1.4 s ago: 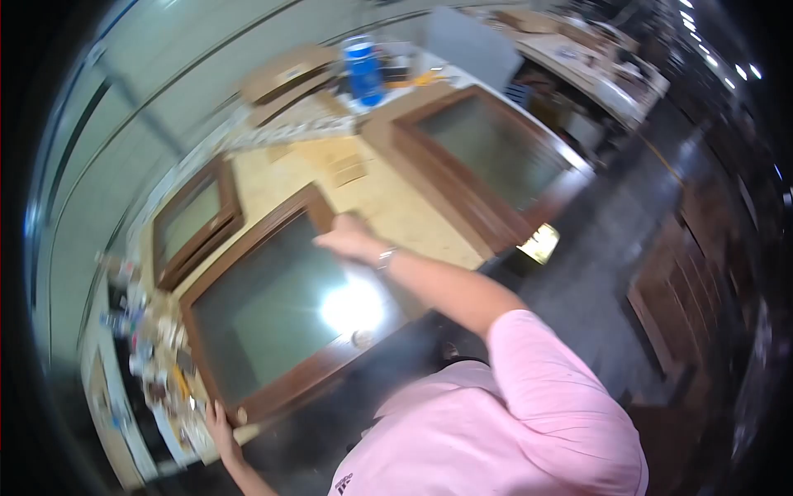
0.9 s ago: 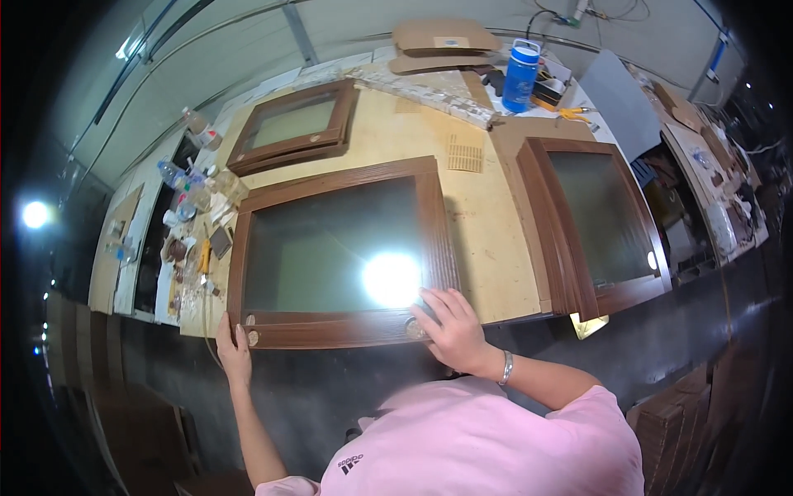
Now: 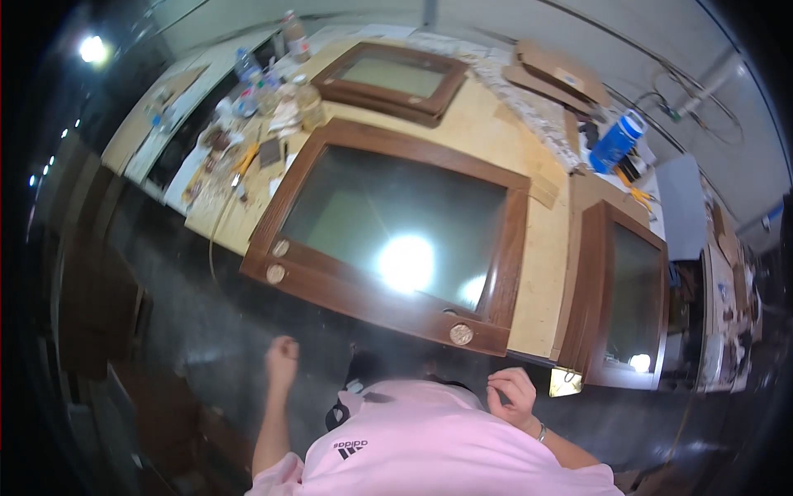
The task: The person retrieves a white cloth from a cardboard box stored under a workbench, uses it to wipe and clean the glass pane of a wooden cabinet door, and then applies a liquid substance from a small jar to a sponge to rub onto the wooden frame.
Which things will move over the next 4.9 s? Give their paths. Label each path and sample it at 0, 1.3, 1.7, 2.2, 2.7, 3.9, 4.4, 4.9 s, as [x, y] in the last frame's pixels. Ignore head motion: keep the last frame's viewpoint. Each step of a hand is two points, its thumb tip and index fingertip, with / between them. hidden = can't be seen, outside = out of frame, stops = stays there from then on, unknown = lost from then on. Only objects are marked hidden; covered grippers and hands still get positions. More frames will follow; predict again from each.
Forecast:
brown cardboard box: hidden [442, 316] [456, 304] [446, 316] [433, 325] [441, 325] [444, 326] [447, 330]
left hand: [293, 344]/[288, 338] [404, 372]/[401, 367] [415, 372]/[414, 363] [416, 367]/[417, 359] [428, 345]/[431, 338] [444, 330]/[443, 326] [466, 341]/[473, 331] [470, 330]/[471, 306]
right hand: [491, 386]/[492, 383] [454, 315]/[459, 301] [475, 294]/[481, 280] [469, 306]/[472, 296] [433, 355]/[429, 347] [464, 322]/[463, 319] [485, 341]/[488, 337] [474, 305]/[475, 302]

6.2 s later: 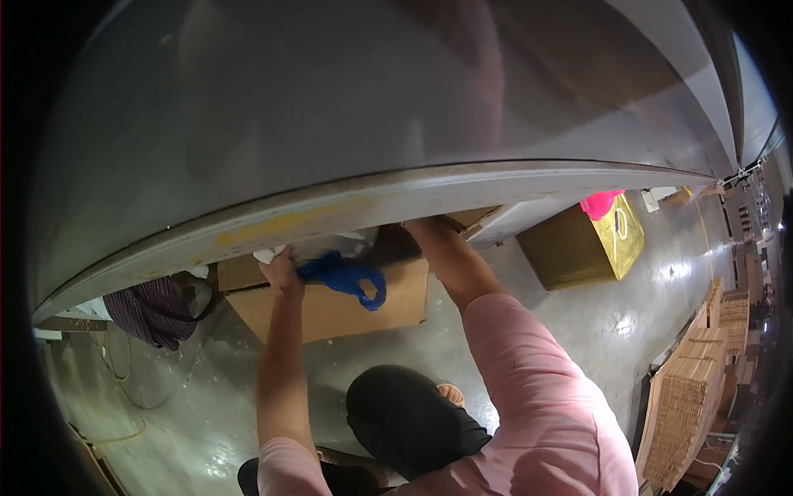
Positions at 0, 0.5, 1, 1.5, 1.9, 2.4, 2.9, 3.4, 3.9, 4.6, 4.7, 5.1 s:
white plastic bag with red print: [320, 246] [318, 237] [321, 224] [323, 216] [332, 221] [325, 224] [339, 220] [336, 219] [339, 223] [334, 236] [342, 228] [323, 245]
red plastic bag: hidden [379, 215] [393, 199] [403, 205] [406, 200] [395, 207] [403, 202] [391, 203] [393, 200] [392, 210] [400, 202] [373, 225]
left hand: [286, 240]/[272, 236] [289, 238]/[271, 228] [285, 240]/[270, 228] [290, 241]/[274, 228] [301, 243]/[290, 230] [304, 247]/[293, 240] [307, 246]/[299, 239] [306, 249]/[304, 243] [306, 250]/[302, 245] [299, 257]/[294, 253] [304, 253]/[295, 249] [295, 260]/[284, 256]
right hand: [389, 197]/[383, 189] [382, 215]/[378, 209] [397, 202]/[395, 201] [392, 203]/[388, 199] [397, 217]/[396, 213] [398, 200]/[397, 191] [401, 185]/[405, 176] [390, 197]/[387, 185] [389, 201]/[384, 183] [376, 207]/[377, 198] [386, 198]/[386, 192] [372, 201]/[366, 189]

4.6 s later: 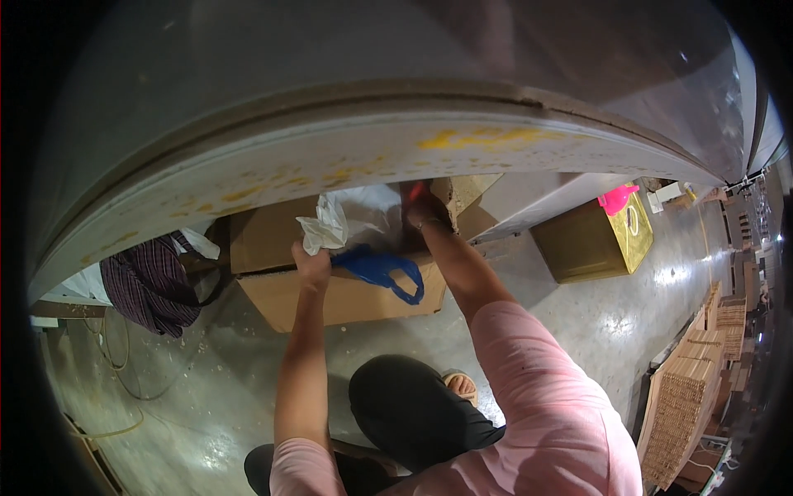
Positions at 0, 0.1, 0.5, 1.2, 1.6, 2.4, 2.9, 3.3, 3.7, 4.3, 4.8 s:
brown cardboard box: [344, 263] [344, 263] [344, 263] [344, 263] [344, 263] [349, 243] [332, 248] [290, 259] [298, 247] [277, 256] [296, 248]
white plastic bag with red print: [356, 217] [366, 210] [343, 226] [369, 213] [358, 214] [360, 195] stops
blue plastic bag: [377, 269] [377, 269] [377, 269] [377, 269] [377, 269] [377, 269] [377, 269] [377, 269] [377, 269] [311, 234] [334, 216]
red plastic bag: [415, 195] [423, 187] [396, 208] [433, 195] [422, 193] hidden hidden hidden hidden hidden hidden
translucent white plastic bag: hidden hidden hidden hidden hidden hidden [257, 234] [253, 238] [287, 208] [200, 261] [200, 261]
left hand: [322, 236]/[316, 232] [328, 231]/[318, 228] [318, 239]/[306, 235] [321, 234]/[308, 228] [327, 230]/[315, 221] [337, 236]/[343, 217] [188, 227]/[184, 196] [186, 236]/[182, 207] [184, 230]/[177, 204] [179, 238]/[174, 210] [188, 230]/[184, 203]
right hand: [399, 191]/[400, 181] [409, 182]/[409, 176] [397, 184]/[390, 171] [396, 178]/[395, 170] [402, 183]/[403, 175] [372, 239]/[367, 233] [301, 244]/[274, 238] [313, 214]/[303, 208] [341, 169]/[336, 157] [323, 249]/[324, 250] [352, 221]/[342, 223]

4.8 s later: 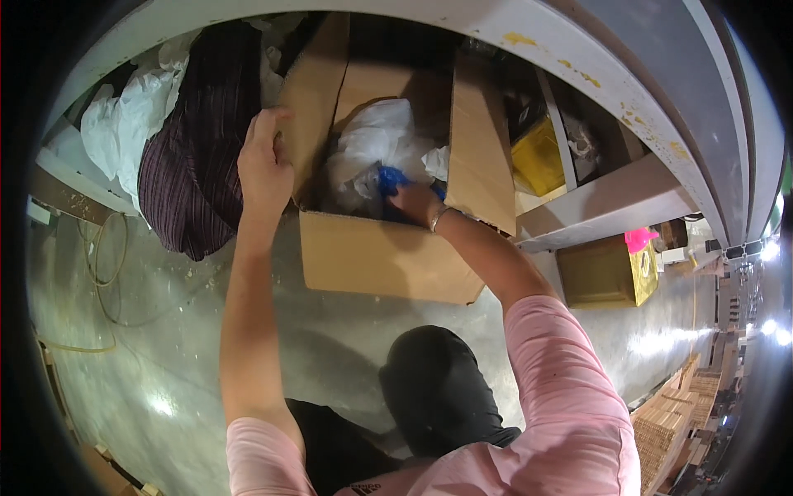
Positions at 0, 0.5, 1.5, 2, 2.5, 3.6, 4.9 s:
brown cardboard box: [392, 196] [409, 203] [408, 206] [402, 205] [403, 205] [416, 199] [396, 200]
blue plastic bag: [399, 188] [423, 200] [420, 182] [424, 180] [408, 201] [371, 197] [366, 196]
left hand: [271, 145]/[285, 113] [323, 149]/[347, 124] [318, 149]/[341, 124] [313, 146]/[332, 121] [310, 145]/[331, 119] [302, 146]/[321, 123] [293, 155]/[311, 127]
right hand: [401, 202]/[390, 201] [399, 166]/[393, 162] [415, 127]/[408, 119] [425, 124]/[420, 116] [406, 157]/[393, 149] [361, 186]/[358, 178] [373, 180]/[365, 172]

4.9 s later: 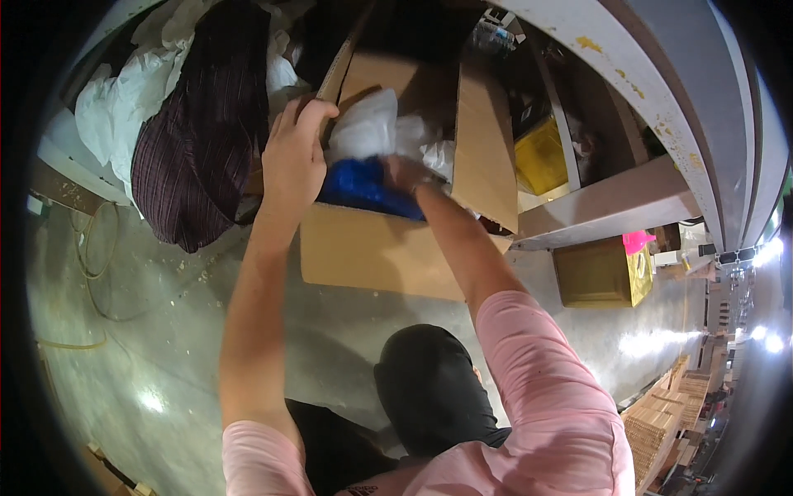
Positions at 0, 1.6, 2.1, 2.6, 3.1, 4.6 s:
brown cardboard box: [403, 192] [397, 192] [397, 190] [398, 193] [412, 194] [416, 203]
left hand: [294, 142]/[316, 113] [277, 126]/[289, 100] [286, 129]/[299, 105] [300, 132]/[318, 107] [311, 131]/[330, 107] [377, 186]/[398, 152]
right hand: [371, 173]/[363, 164] [401, 198]/[405, 195] [396, 202]/[399, 199] [401, 180]/[403, 183] [407, 187]/[405, 186] [510, 177]/[509, 157]

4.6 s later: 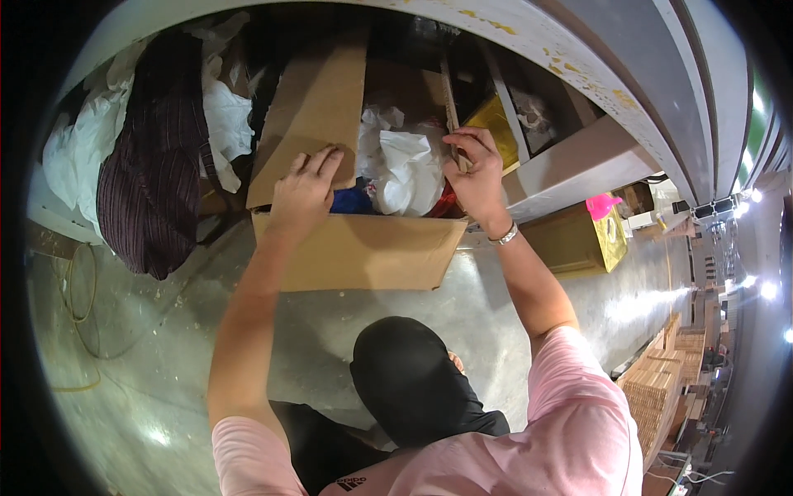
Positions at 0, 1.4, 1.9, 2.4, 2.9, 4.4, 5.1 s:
brown cardboard box: [359, 198] [459, 190] [459, 190] [459, 190] [459, 190] [459, 190] [410, 187]
white plastic bag with red print: [406, 171] [425, 149] [393, 141] [372, 137] [344, 135] [376, 151] [381, 200]
red plastic bag: [445, 201] [424, 178] [420, 180] [417, 176] hidden hidden hidden
left hand: [324, 188]/[340, 152] [362, 153]/[370, 142] [322, 112]/[320, 108] [303, 99]/[302, 101] [301, 104]/[301, 101] [349, 168]/[355, 159] [406, 217]/[413, 208]
right hand: [453, 159]/[448, 139] [424, 196]/[424, 191] [419, 179]/[417, 176] [398, 203]/[393, 199] [379, 194]/[376, 191] [382, 207]/[383, 206] [427, 202]/[416, 171]

